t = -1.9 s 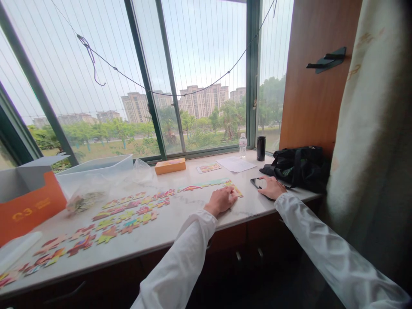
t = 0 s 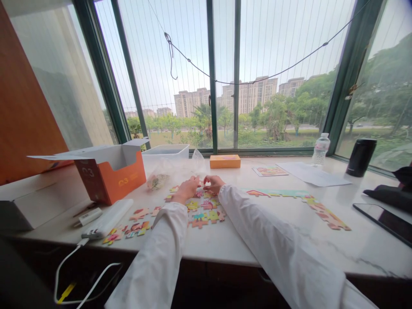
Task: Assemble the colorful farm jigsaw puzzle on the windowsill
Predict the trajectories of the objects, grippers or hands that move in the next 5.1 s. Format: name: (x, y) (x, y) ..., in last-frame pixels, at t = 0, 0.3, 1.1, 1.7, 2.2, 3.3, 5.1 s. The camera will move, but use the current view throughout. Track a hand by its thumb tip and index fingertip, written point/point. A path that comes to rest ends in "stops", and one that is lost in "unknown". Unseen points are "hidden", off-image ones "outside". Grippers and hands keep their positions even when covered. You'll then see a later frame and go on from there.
yellow-green corner puzzle piece: (201, 186) (214, 180) (358, 229) (354, 232) (355, 232) (352, 234) (357, 243)
left hand: (196, 188)/(200, 178) (208, 184)/(214, 174) (362, 241)/(352, 228) (361, 241)/(350, 230) (361, 241)/(350, 230) (360, 242)/(346, 227) unknown
right hand: (203, 189)/(204, 184) (215, 186)/(216, 182) (366, 237)/(351, 224) (359, 235)/(345, 226) (359, 235)/(343, 227) (360, 237)/(343, 228) (203, 188)/(202, 188)

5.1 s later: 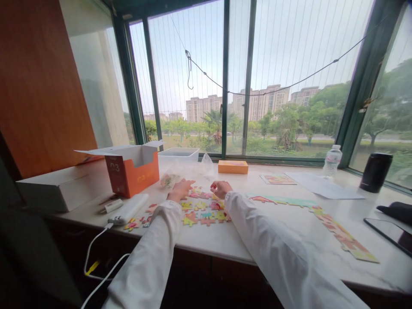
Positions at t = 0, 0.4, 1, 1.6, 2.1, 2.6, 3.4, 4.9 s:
yellow-orange edge puzzle piece: hidden (198, 191) (197, 189) (216, 182) (306, 221) (324, 238) (327, 237) (336, 248)
right hand: (211, 189)/(211, 189) (201, 190)/(201, 187) (199, 192)/(199, 187) (220, 186)/(220, 183) (332, 223)/(325, 218) (359, 238)/(349, 234) (358, 240)/(346, 236) (223, 199)/(221, 199)

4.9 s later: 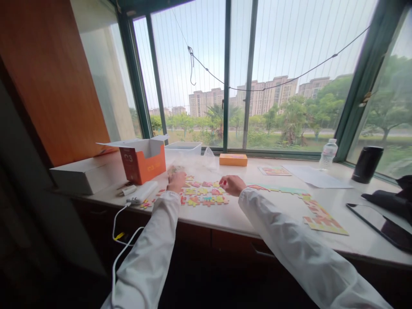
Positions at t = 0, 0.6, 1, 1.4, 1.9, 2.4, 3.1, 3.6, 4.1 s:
yellow-orange edge puzzle piece: hidden (192, 180) (194, 174) (221, 175) (285, 205) (304, 217) (306, 219) (304, 224) (304, 224)
right hand: (221, 186)/(220, 186) (195, 181)/(196, 177) (197, 179)/(196, 173) (224, 181)/(224, 175) (290, 212)/(287, 204) (311, 217)/(309, 214) (310, 218)/(306, 215) (303, 212)/(298, 209) (244, 204)/(241, 204)

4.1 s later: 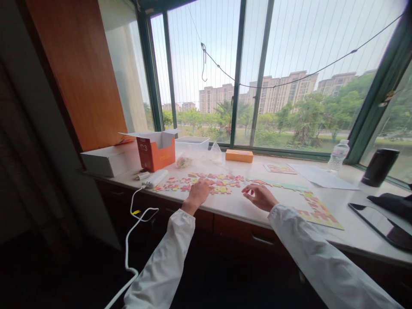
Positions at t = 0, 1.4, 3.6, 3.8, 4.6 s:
left hand: (213, 188)/(215, 184) (224, 192)/(223, 185) unknown
right hand: (245, 194)/(242, 194) (232, 195)/(232, 191) (209, 174)/(208, 173) (227, 183)/(227, 181) (227, 194)/(229, 189)

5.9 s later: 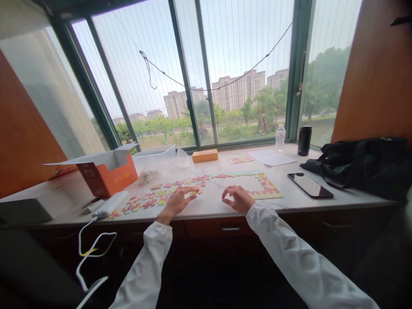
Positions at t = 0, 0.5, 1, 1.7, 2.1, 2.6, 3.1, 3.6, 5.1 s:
orange and yellow puzzle piece: hidden hidden hidden (157, 189) (157, 188) (185, 182) (230, 194) (240, 195) (233, 197)
left hand: (196, 196)/(198, 190) (189, 200)/(193, 197) (173, 199)/(176, 197) (152, 196)/(156, 187) (151, 194)/(156, 184) (181, 186)/(185, 178) (227, 196)/(235, 192) (234, 199)/(239, 196) unknown
right hand: (223, 200)/(223, 199) (191, 193)/(191, 193) (188, 198)/(189, 196) (161, 191)/(164, 186) (161, 190)/(163, 186) (190, 187)/(192, 183) (242, 193)/(244, 190) (247, 198)/(246, 196) (170, 189)/(173, 185)

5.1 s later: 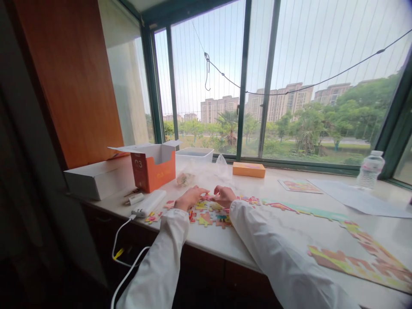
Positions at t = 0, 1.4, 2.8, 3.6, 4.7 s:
red-pink puzzle piece: (207, 197) (234, 201) (300, 246) (300, 245) (322, 252)
right hand: (211, 200)/(215, 196) (239, 207)/(239, 200) (322, 251)/(313, 248) (319, 252)/(308, 247) (228, 199)/(229, 196)

